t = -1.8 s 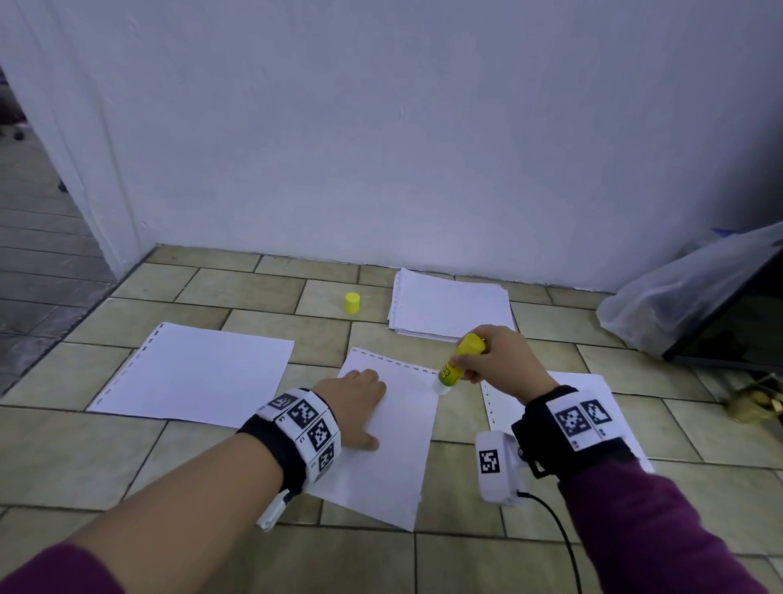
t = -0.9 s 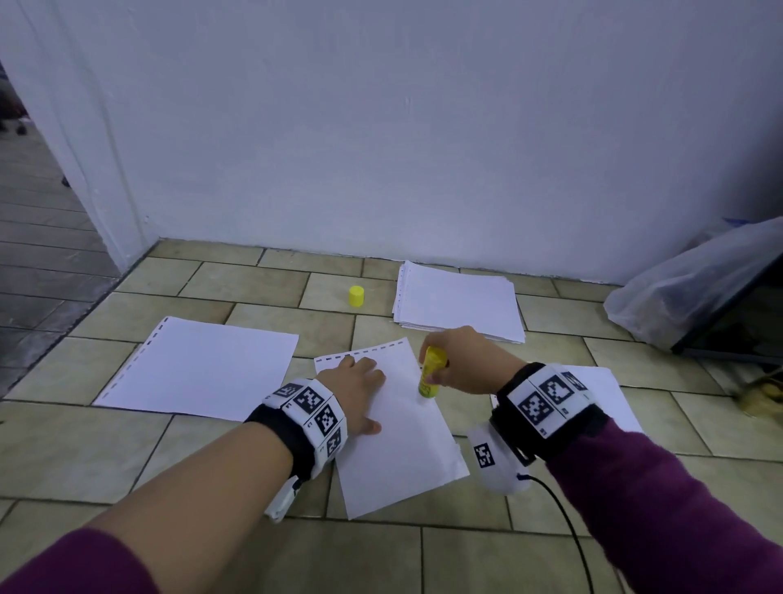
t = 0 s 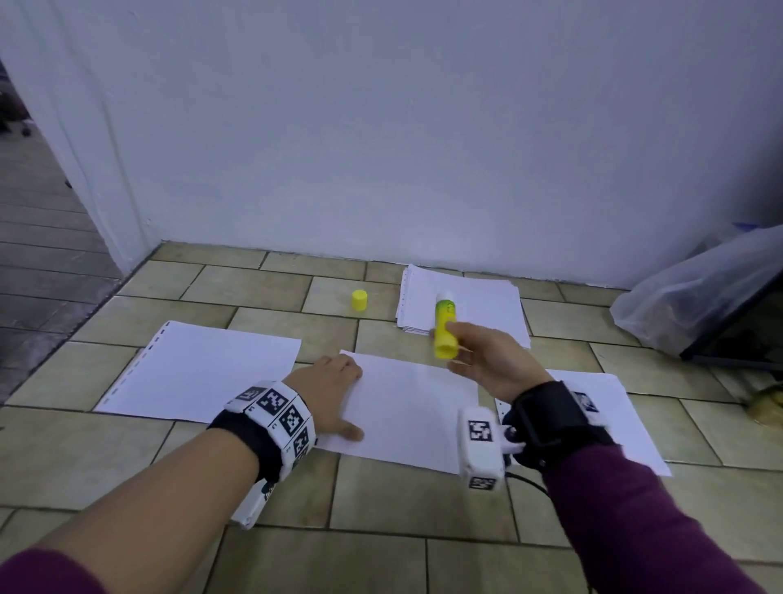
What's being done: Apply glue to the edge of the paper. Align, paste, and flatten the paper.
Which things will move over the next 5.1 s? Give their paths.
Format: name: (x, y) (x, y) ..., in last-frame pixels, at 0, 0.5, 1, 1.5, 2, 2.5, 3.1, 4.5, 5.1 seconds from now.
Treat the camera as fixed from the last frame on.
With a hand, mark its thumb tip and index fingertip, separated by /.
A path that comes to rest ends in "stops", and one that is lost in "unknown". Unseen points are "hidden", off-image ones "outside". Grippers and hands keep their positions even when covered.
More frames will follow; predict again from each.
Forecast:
yellow glue stick: (445, 329) (378, 313) stops
white perforated paper sheet: (599, 410) (599, 410) (599, 410) (593, 416) (576, 367) (432, 404) (422, 410) (410, 414) (412, 417)
left hand: (365, 433)/(363, 370) (367, 431)/(363, 364) (356, 413)/(365, 363) (354, 413)/(363, 367) (355, 416)/(363, 369) (351, 408)/(354, 380) (339, 417)/(342, 380) (305, 403)/(327, 397) (326, 399)/(337, 381)
right hand: (446, 325)/(439, 325) (376, 325)/(382, 303) (460, 359)/(467, 347) (528, 418)/(533, 409) (555, 352)/(559, 349) (355, 400)/(368, 381) (356, 400)/(374, 377) (356, 413)/(356, 387) (343, 439)/(362, 389)

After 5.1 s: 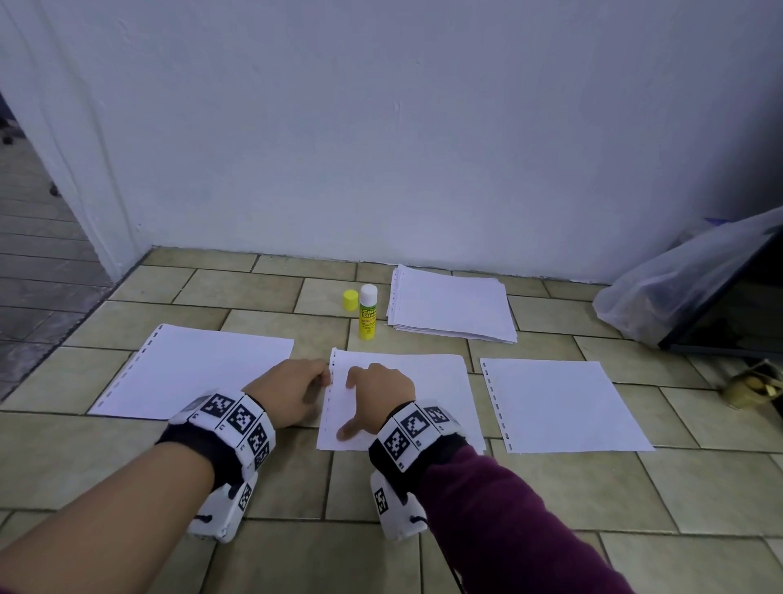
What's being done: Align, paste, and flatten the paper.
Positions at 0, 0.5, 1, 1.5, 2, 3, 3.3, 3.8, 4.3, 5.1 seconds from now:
white perforated paper sheet: (401, 400) (398, 403) (397, 405) (391, 453) (377, 440) (397, 412) (386, 416) (386, 450) (390, 445) (386, 425)
left hand: (319, 396)/(330, 379) (338, 430)/(338, 373) (334, 438)/(337, 376) (370, 420)/(372, 397) (349, 414)/(344, 365) (348, 428)/(338, 370) (349, 429)/(336, 372) (358, 411)/(377, 381) (366, 422)/(356, 362) (344, 402)/(354, 371)
right hand: (337, 434)/(354, 386) (343, 417)/(357, 369) (411, 416)/(441, 372) (398, 402)/(397, 380) (348, 421)/(345, 364) (355, 412)/(345, 369) (407, 402)/(410, 360) (411, 401)/(388, 372) (373, 417)/(360, 369) (392, 414)/(370, 383)

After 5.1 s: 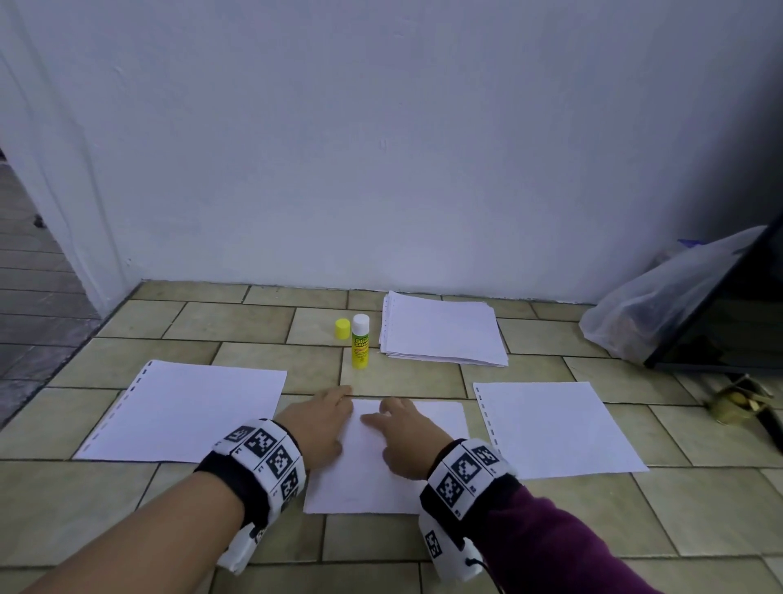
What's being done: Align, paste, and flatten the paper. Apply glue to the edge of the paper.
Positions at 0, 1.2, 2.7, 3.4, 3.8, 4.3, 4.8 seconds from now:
white perforated paper sheet: (382, 457) (386, 441) (443, 319) (435, 326) stops
white perforated paper sheet: (186, 412) (186, 412) (186, 412) (186, 412) (186, 412) (189, 411) (219, 404)
left hand: (338, 434)/(348, 402) (329, 489)/(326, 388) (334, 479)/(330, 377) (331, 479)/(328, 379) (338, 475)/(330, 376) (262, 446)/(233, 391) (287, 398)/(276, 394)
right hand: (387, 444)/(364, 413) (418, 468)/(445, 384) (484, 327)/(475, 319) (465, 337)/(470, 335) (500, 476)/(495, 388) (494, 483)/(492, 387) (480, 451)/(490, 398)

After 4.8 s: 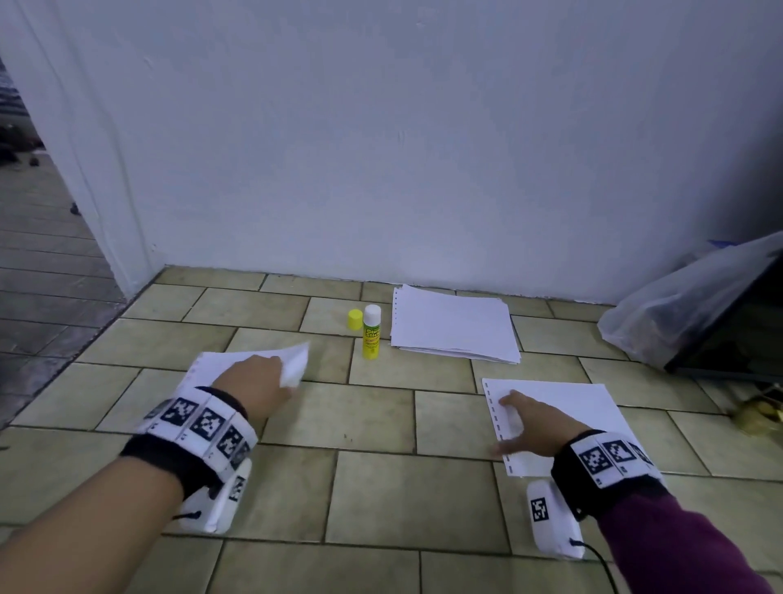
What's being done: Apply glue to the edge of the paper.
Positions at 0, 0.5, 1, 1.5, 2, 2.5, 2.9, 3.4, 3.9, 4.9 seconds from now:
yellow glue stick: (371, 332) (371, 332) (371, 332) (373, 334) (451, 345) (421, 348) (448, 397) (471, 370) (438, 350) (440, 415)
white perforated paper sheet: (232, 386) (361, 427) (362, 424) (362, 424) (370, 421) (369, 421) (368, 419) (367, 432) (377, 442) (379, 440)
left hand: (297, 383)/(287, 379) (373, 450)/(394, 414) (354, 456)/(395, 412) (355, 458)/(384, 419) (390, 452)/(401, 397) (390, 449)/(402, 396) (391, 450)/(402, 397) (377, 424)/(389, 391) (376, 448)/(371, 401) (369, 451)/(386, 402)
right hand: (487, 447)/(500, 395) (508, 435)/(499, 396) (438, 380)/(442, 362) (369, 339)/(374, 334) (435, 347)/(449, 330) (416, 356)/(417, 339) (442, 406)/(436, 385) (460, 380)/(466, 363) (437, 351)/(438, 334) (438, 421)/(427, 404)

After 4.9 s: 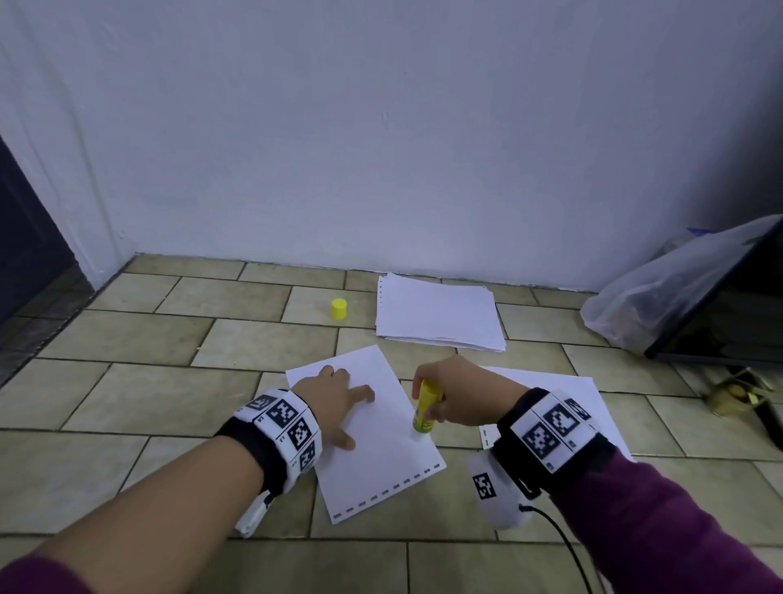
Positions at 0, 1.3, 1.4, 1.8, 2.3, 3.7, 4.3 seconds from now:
yellow glue stick: (427, 405) (390, 346) (397, 353) (435, 395) (436, 356) (456, 397) (366, 309)
white perforated paper sheet: (365, 431) (346, 434) (346, 434) (347, 436) (379, 449) (387, 434) (382, 396)
left hand: (354, 443)/(371, 392) (357, 432)/(359, 387) (356, 432)/(360, 387) (332, 413)/(359, 386) (357, 440)/(372, 394) (325, 396)/(346, 379) (339, 411)/(328, 357)
right hand: (425, 412)/(413, 394) (388, 350)/(386, 336) (395, 357)/(393, 342) (434, 396)/(428, 384) (435, 354)/(436, 347) (453, 398)/(446, 387) (353, 324)/(365, 308)

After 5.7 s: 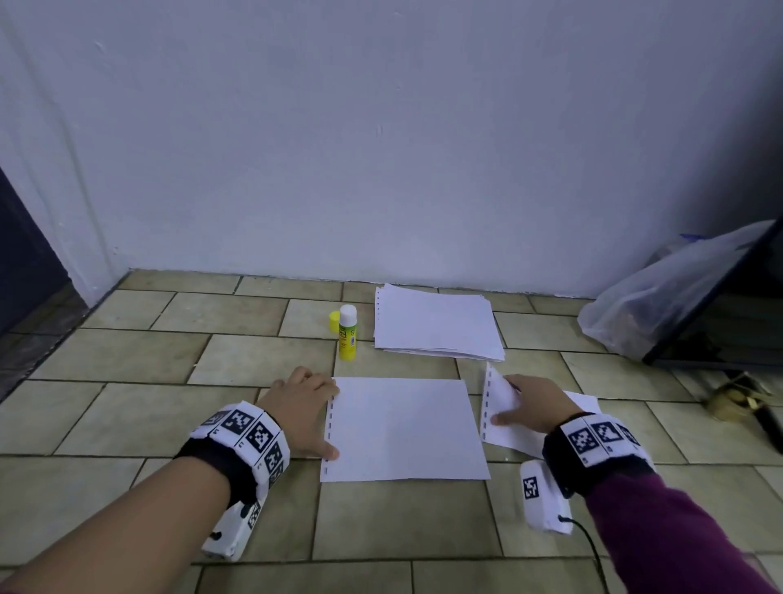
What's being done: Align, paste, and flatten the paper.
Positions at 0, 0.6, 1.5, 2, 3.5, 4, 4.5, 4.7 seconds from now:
white perforated paper sheet: (538, 413) (417, 430) (408, 431) stops
left hand: (342, 446)/(342, 386) (343, 451)/(340, 383) (341, 451)/(340, 389) (335, 450)/(339, 390) (329, 462)/(337, 387) stops
right hand: (487, 420)/(496, 388) (353, 448)/(370, 386) (344, 454)/(361, 399) (340, 453)/(361, 392) (335, 449)/(357, 389) (352, 453)/(355, 391) (352, 448)/(373, 382) (347, 448)/(351, 386)

